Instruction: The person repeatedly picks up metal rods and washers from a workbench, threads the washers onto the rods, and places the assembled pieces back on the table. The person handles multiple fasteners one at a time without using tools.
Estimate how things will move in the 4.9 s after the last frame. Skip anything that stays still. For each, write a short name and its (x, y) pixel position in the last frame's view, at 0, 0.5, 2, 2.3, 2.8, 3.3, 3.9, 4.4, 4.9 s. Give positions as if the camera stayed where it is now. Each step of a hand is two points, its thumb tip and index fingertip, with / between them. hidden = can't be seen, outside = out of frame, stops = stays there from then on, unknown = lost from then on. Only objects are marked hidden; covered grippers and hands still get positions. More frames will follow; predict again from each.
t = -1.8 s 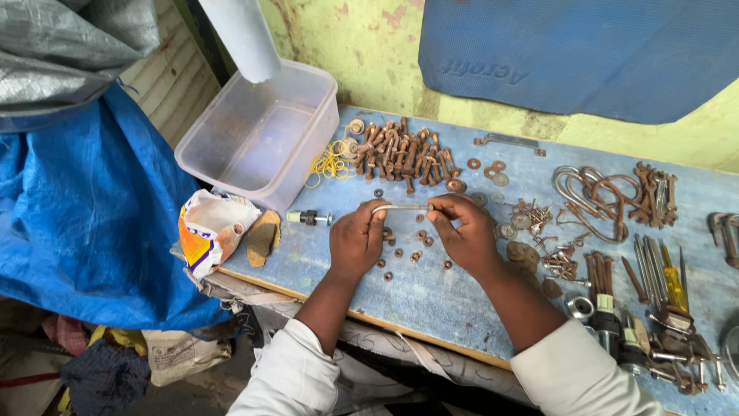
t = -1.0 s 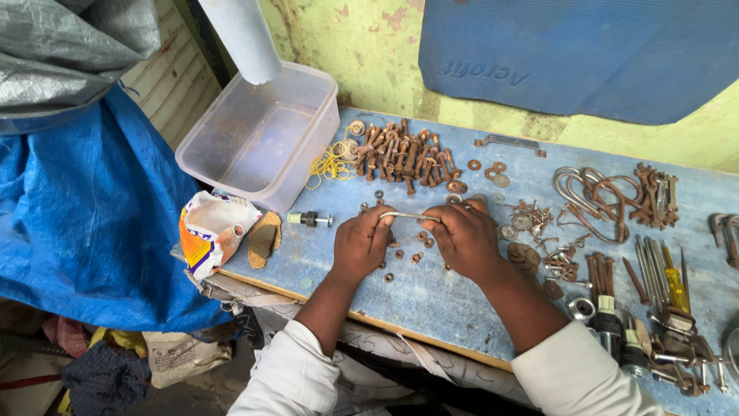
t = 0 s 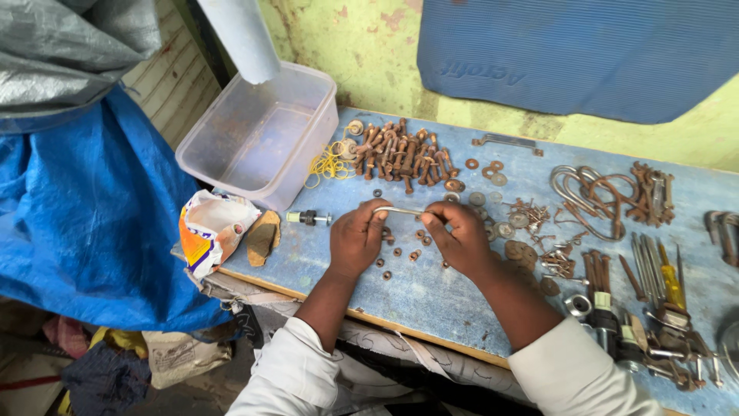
silver J-shaped hook bolt: hidden hidden (576, 115) (397, 211) (320, 208) (325, 209) (363, 193) (408, 208) (409, 209)
left hand: (385, 211)/(389, 206) (394, 207)/(382, 183) (378, 203)/(370, 181) (394, 212)/(389, 199) (296, 204)/(314, 197) (301, 203)/(320, 199) (352, 196)/(360, 198) (393, 211)/(395, 194) (395, 212)/(399, 197)
right hand: (423, 219)/(425, 219) (544, 178)/(530, 168) (578, 148)/(582, 148) (415, 214)/(412, 208) (387, 208)/(373, 200) (383, 247)/(385, 245) (414, 230)/(396, 223) (454, 211)/(449, 202) (448, 216)/(443, 204)

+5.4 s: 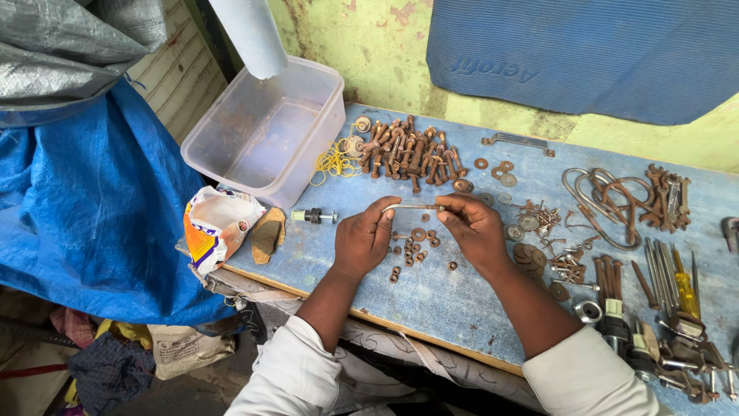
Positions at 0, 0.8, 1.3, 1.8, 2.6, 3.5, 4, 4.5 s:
right hand: (440, 216)/(437, 203) (452, 207)/(448, 198) (447, 214)/(447, 208) (439, 218)/(438, 204) (444, 213)/(444, 221) (448, 217)/(443, 220) (445, 215)/(440, 212) (434, 226)/(437, 203)

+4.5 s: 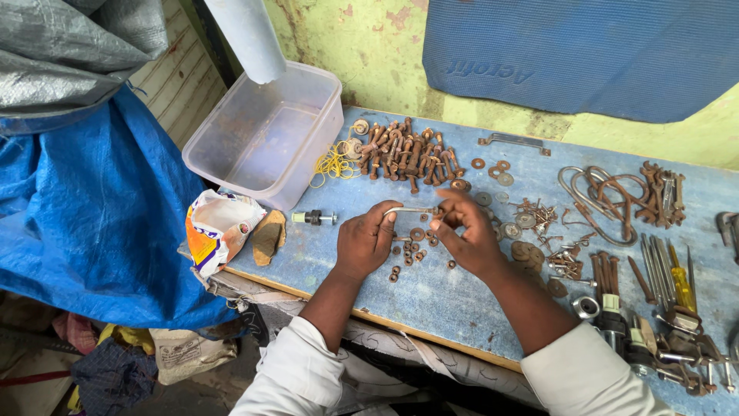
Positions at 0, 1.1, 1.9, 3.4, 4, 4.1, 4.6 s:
silver J-shaped hook bolt: (408, 209) outside hidden hidden hidden hidden hidden
silver J-shaped hook bolt: hidden hidden hidden (378, 184) (398, 199) stops
left hand: (394, 213)/(398, 206) (406, 215)/(402, 197) (407, 219)/(404, 204) (361, 194)/(364, 188) (378, 202)/(380, 197) (382, 203)/(384, 200) (385, 205)/(387, 201)
right hand: (435, 226)/(437, 204) outside (575, 188)/(582, 183) (424, 239)/(411, 230) (440, 209)/(433, 201) (448, 206)/(440, 198) (443, 210)/(438, 199)

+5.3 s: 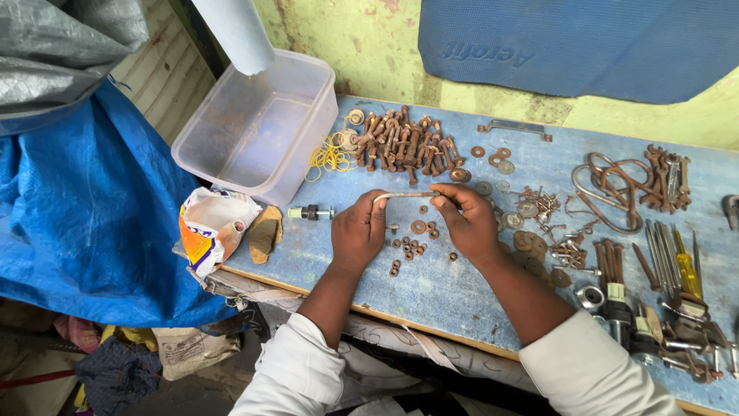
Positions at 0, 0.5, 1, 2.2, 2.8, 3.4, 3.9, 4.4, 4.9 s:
silver J-shaped hook bolt: (401, 194) (402, 201) (399, 198) (402, 199) (402, 197) (408, 200) (411, 210) outside hidden
left hand: (384, 198)/(385, 195) (385, 203)/(387, 199) (381, 201)/(383, 197) (384, 201)/(386, 198) (386, 201)/(388, 198) (392, 201)/(393, 198) (391, 206)/(389, 189) (404, 210)/(398, 196) (404, 212)/(400, 203)
right hand: (434, 200)/(432, 187) (448, 197)/(440, 205) (437, 203)/(444, 176) (439, 206)/(464, 167) (446, 199)/(462, 174) (436, 214)/(447, 197) (443, 206)/(430, 209) outside (618, 187)/(613, 183)

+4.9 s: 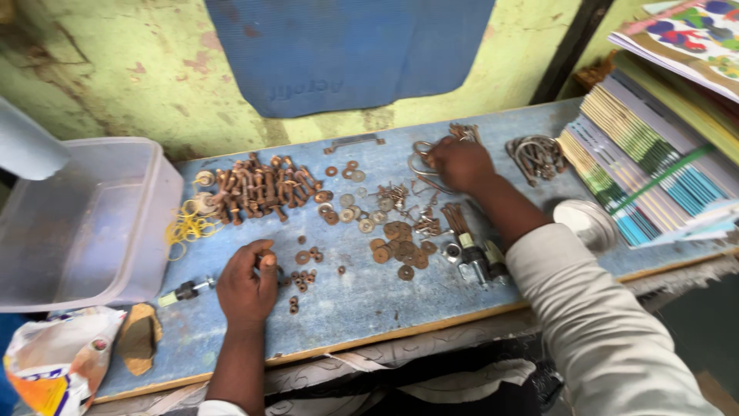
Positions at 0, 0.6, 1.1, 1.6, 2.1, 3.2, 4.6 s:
rusty-tipped silver hook bolt: hidden hidden (360, 193) (205, 247) (235, 245) (265, 244) (269, 246)
left hand: (275, 252)/(268, 245) (277, 255)/(273, 249) (267, 255)/(237, 233) (192, 262)/(209, 260) (214, 258)/(225, 259) (245, 253)/(245, 257) (253, 254)/(249, 259)
right hand: (438, 165)/(434, 163) (439, 178)/(441, 169) (357, 186)/(358, 180) (283, 247)/(279, 239) (290, 278)/(285, 277) (294, 239)/(289, 229) (295, 240)/(292, 231)

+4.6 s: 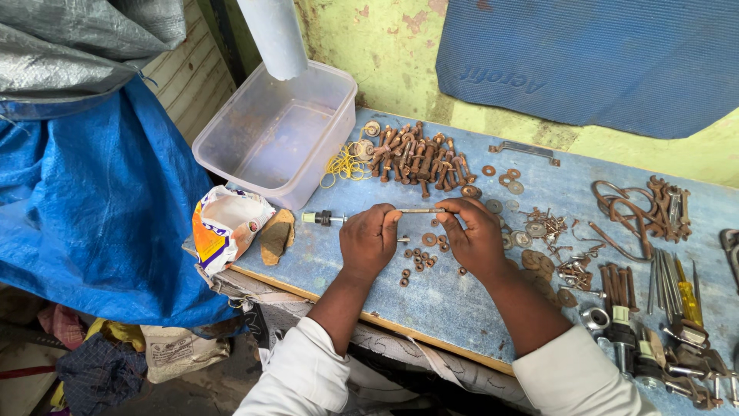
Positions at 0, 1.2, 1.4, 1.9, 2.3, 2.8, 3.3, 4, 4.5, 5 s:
right hand: (438, 216)/(439, 207) (440, 218)/(440, 212) (447, 212)/(441, 230) (431, 221)/(435, 213) (430, 222)/(435, 213) (441, 213)/(434, 208) stops

